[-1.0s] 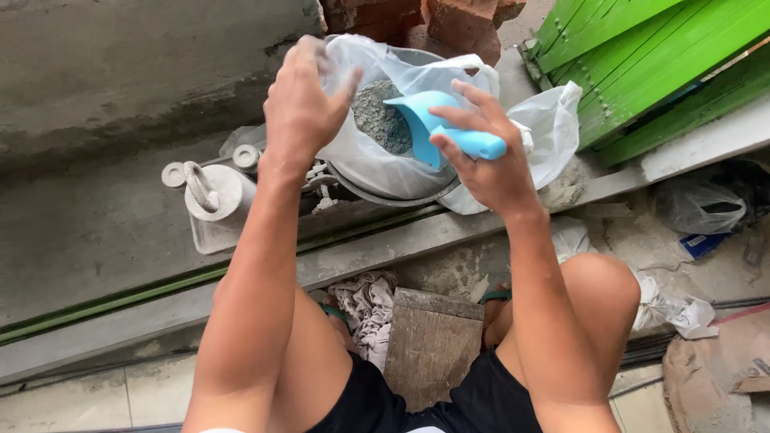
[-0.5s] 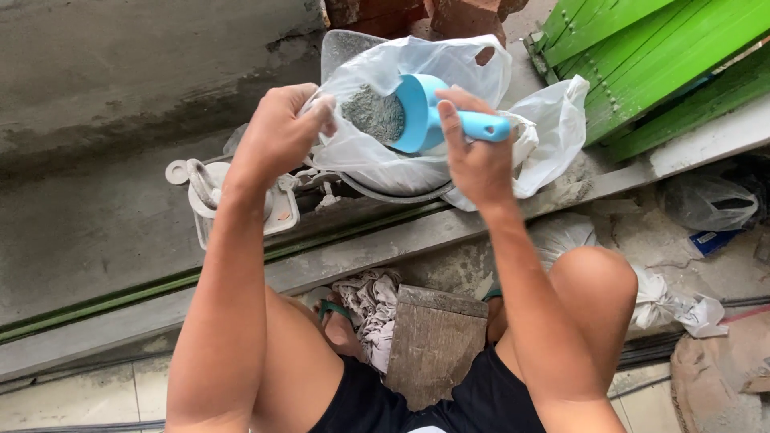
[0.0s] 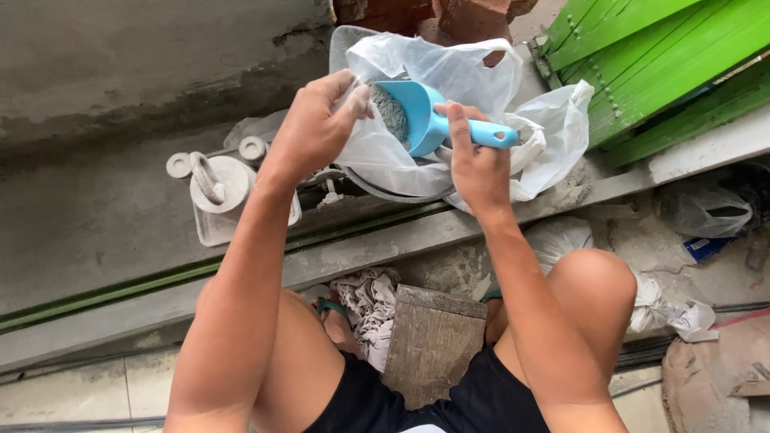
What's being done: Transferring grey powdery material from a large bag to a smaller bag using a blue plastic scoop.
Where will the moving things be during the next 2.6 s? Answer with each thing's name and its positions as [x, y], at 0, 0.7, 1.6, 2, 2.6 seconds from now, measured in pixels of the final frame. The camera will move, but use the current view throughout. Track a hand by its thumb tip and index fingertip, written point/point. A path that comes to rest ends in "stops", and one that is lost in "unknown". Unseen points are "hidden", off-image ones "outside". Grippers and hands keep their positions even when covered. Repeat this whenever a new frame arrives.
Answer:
blue plastic scoop: [428, 120] [434, 122] [473, 102] [498, 98] [605, 103]
left hand: [369, 88]/[364, 114] [383, 90]/[385, 116] [347, 75]/[344, 106] [357, 56]/[339, 64] [476, 58]/[472, 13]
right hand: [456, 108]/[437, 108] [483, 107]/[452, 105] [556, 98]/[514, 102] [605, 99]/[549, 102] [745, 137]/[671, 124]

